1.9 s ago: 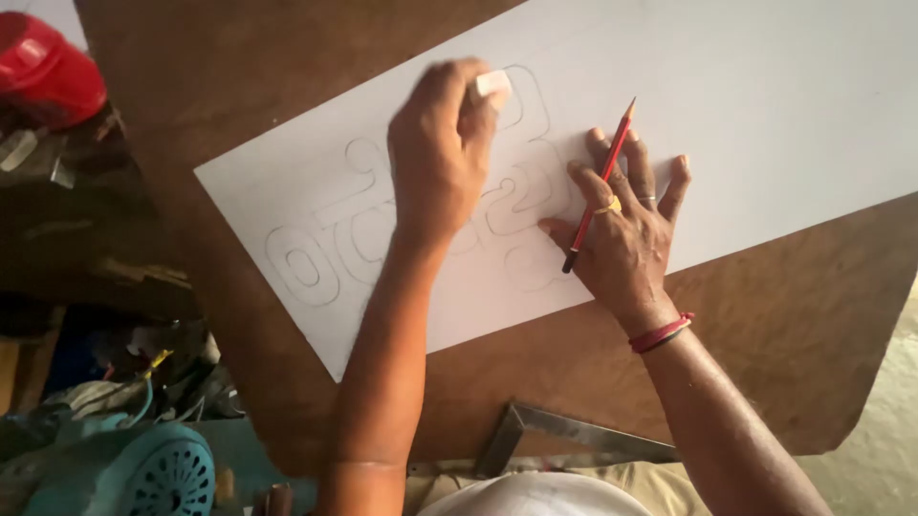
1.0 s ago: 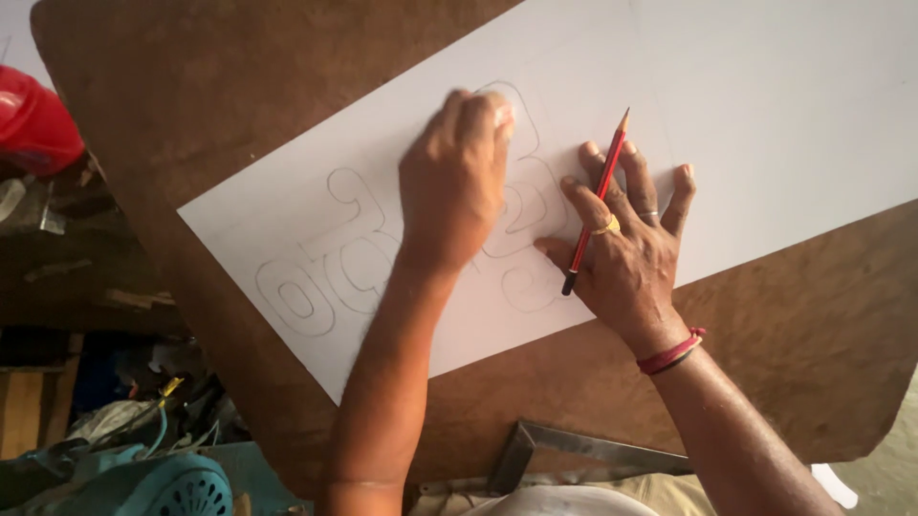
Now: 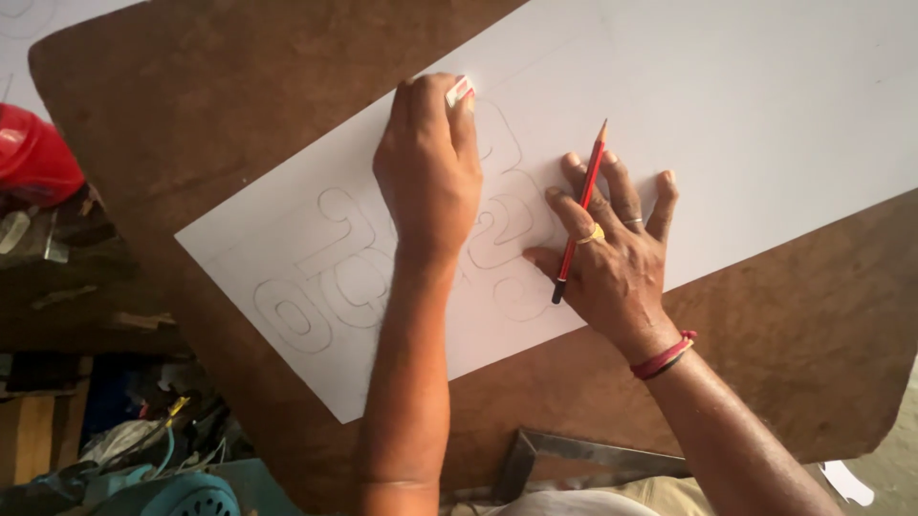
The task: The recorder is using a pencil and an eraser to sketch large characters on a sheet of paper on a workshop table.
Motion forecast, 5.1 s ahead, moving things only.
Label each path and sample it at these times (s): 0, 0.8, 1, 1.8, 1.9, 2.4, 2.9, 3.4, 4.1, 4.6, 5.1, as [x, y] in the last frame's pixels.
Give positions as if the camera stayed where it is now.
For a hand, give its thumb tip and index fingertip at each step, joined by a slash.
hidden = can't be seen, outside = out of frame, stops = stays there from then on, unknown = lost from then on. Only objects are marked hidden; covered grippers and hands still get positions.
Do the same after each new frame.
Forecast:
red pencil with black end: [581, 211] [584, 211] [584, 211] [600, 202] [592, 166] [702, 306] [793, 252] [861, 247] [659, 153] [646, 140] [649, 136]
small white and red eraser: [459, 90] [450, 108] [477, 114] [366, 102] [367, 102] [353, 111] [390, 126] [427, 129] [445, 72] [448, 64] [447, 62]
long white paper sheet with sketched characters: [587, 152] [587, 152] [587, 152] [587, 152] [587, 152] [584, 160] [620, 143] [662, 124] [665, 106] stops
left hand: [465, 92]/[455, 87] [458, 109]/[449, 104] [485, 117]/[478, 108] [370, 108]/[359, 97] [373, 111]/[362, 96] [362, 112]/[351, 102] [396, 128]/[383, 117] [435, 129]/[423, 120] [453, 77]/[441, 58] [453, 68]/[443, 52] [456, 67]/[441, 50]
right hand: [529, 247]/[558, 195] [530, 248]/[559, 197] [530, 250]/[559, 195] [535, 245]/[576, 175] [519, 218]/[568, 133] [630, 317]/[669, 277] [718, 262]/[782, 219] [764, 254]/[839, 214] [624, 139]/[627, 126] [609, 123]/[609, 121] [608, 120]/[609, 116]

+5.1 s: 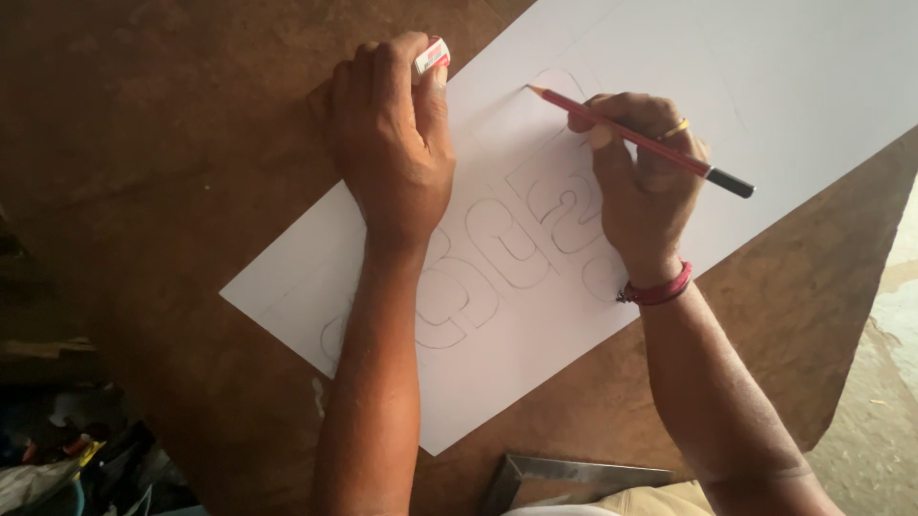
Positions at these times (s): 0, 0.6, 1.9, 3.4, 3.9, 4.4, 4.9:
red pencil with black end: [640, 139] [645, 134] [665, 131] [669, 126] [654, 126] [680, 180] [601, 342]
left hand: [441, 63]/[426, 44] [437, 66]/[428, 47] [435, 63]/[423, 46] [437, 61]/[423, 55] [437, 62]/[426, 51] [433, 69]/[424, 55] [437, 74]/[425, 63]
right hand: [597, 123]/[599, 119] [604, 118]/[605, 112] [628, 115]/[627, 107] [632, 112]/[633, 104] [614, 113]/[615, 105] [637, 172]/[631, 152] [568, 356]/[577, 317]

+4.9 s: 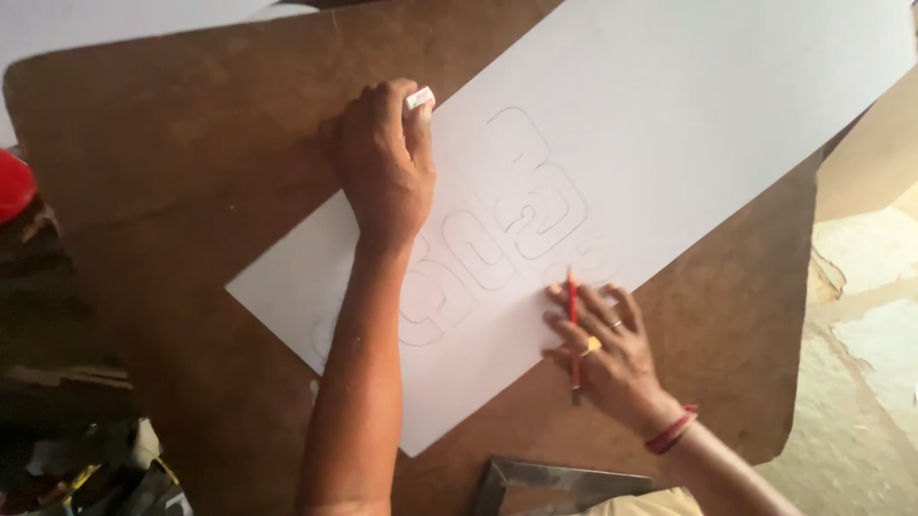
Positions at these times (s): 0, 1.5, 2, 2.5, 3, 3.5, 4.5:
red pencil with black end: [574, 335] [615, 158] [617, 168] [623, 182] [624, 184] [623, 155] [573, 165]
left hand: [426, 101]/[417, 93] [418, 91]/[413, 90] [413, 89]/[409, 81] [418, 84]/[407, 80] [416, 98]/[414, 75] [420, 91]/[411, 69] [418, 95]/[410, 77]
right hand: [546, 351]/[551, 313] [582, 145]/[583, 136] [585, 154]/[586, 147] [591, 168]/[590, 160] [595, 171]/[595, 155] [589, 144]/[590, 130] [538, 148]/[541, 144]

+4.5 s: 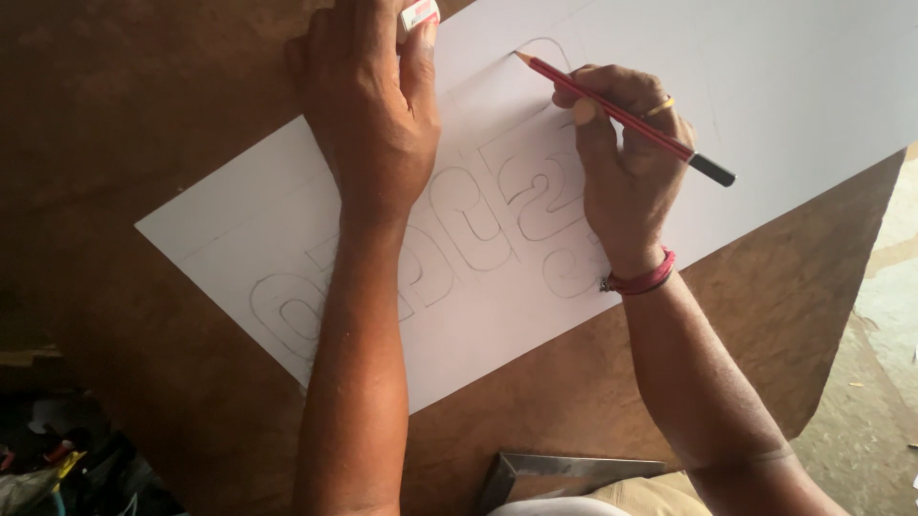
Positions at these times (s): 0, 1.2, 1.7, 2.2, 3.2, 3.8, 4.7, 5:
red pencil with black end: [625, 118] [645, 137] [652, 152] [656, 162] [648, 172] [658, 164] [628, 323] [610, 322]
small white and red eraser: [419, 14] [416, 15] [415, 17] [413, 14] [411, 12] [414, 12] [404, 31] [404, 34]
left hand: [423, 20]/outside [421, 27]/[409, 0] [418, 27]/outside [417, 24]/[407, 4] [409, 29]/[409, 12] [414, 19]/[412, 7] [416, 31]/[396, 19] [417, 35]/[401, 25]
right hand: [580, 95]/[584, 89] [607, 116]/[611, 107] [612, 133]/[614, 120] [619, 140]/[618, 133] [605, 152]/[609, 135] [619, 143]/[623, 125] [582, 324]/[605, 289] [566, 329]/[589, 292]

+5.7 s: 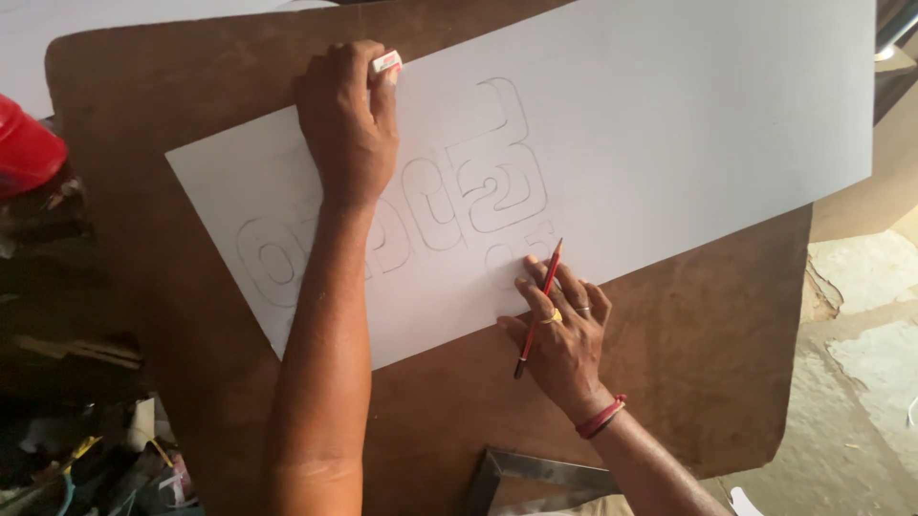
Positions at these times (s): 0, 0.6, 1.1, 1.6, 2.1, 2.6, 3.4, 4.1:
red pencil with black end: [539, 308] [536, 311] [545, 300] [558, 294] [564, 289] [567, 295] [577, 338] [586, 360]
small white and red eraser: [386, 63] hidden hidden hidden [504, 483] stops
long white paper sheet with sketched characters: [582, 133] [581, 135] [581, 135] [581, 135] [581, 135] [581, 135] [569, 159] [587, 182]
left hand: [394, 67]/[383, 54] [476, 391]/[485, 380] [520, 502]/[511, 507] [498, 494]/[504, 492] [481, 454]/[470, 434] [459, 289]/[440, 272] [414, 167]/[377, 95] [470, 125]/[454, 108]
right hand: [502, 318]/[521, 280] [501, 320]/[519, 287] [510, 315]/[522, 281] [523, 306]/[536, 276] [531, 302]/[540, 268] [537, 302]/[547, 269] [552, 339]/[561, 314] [564, 358]/[571, 334]

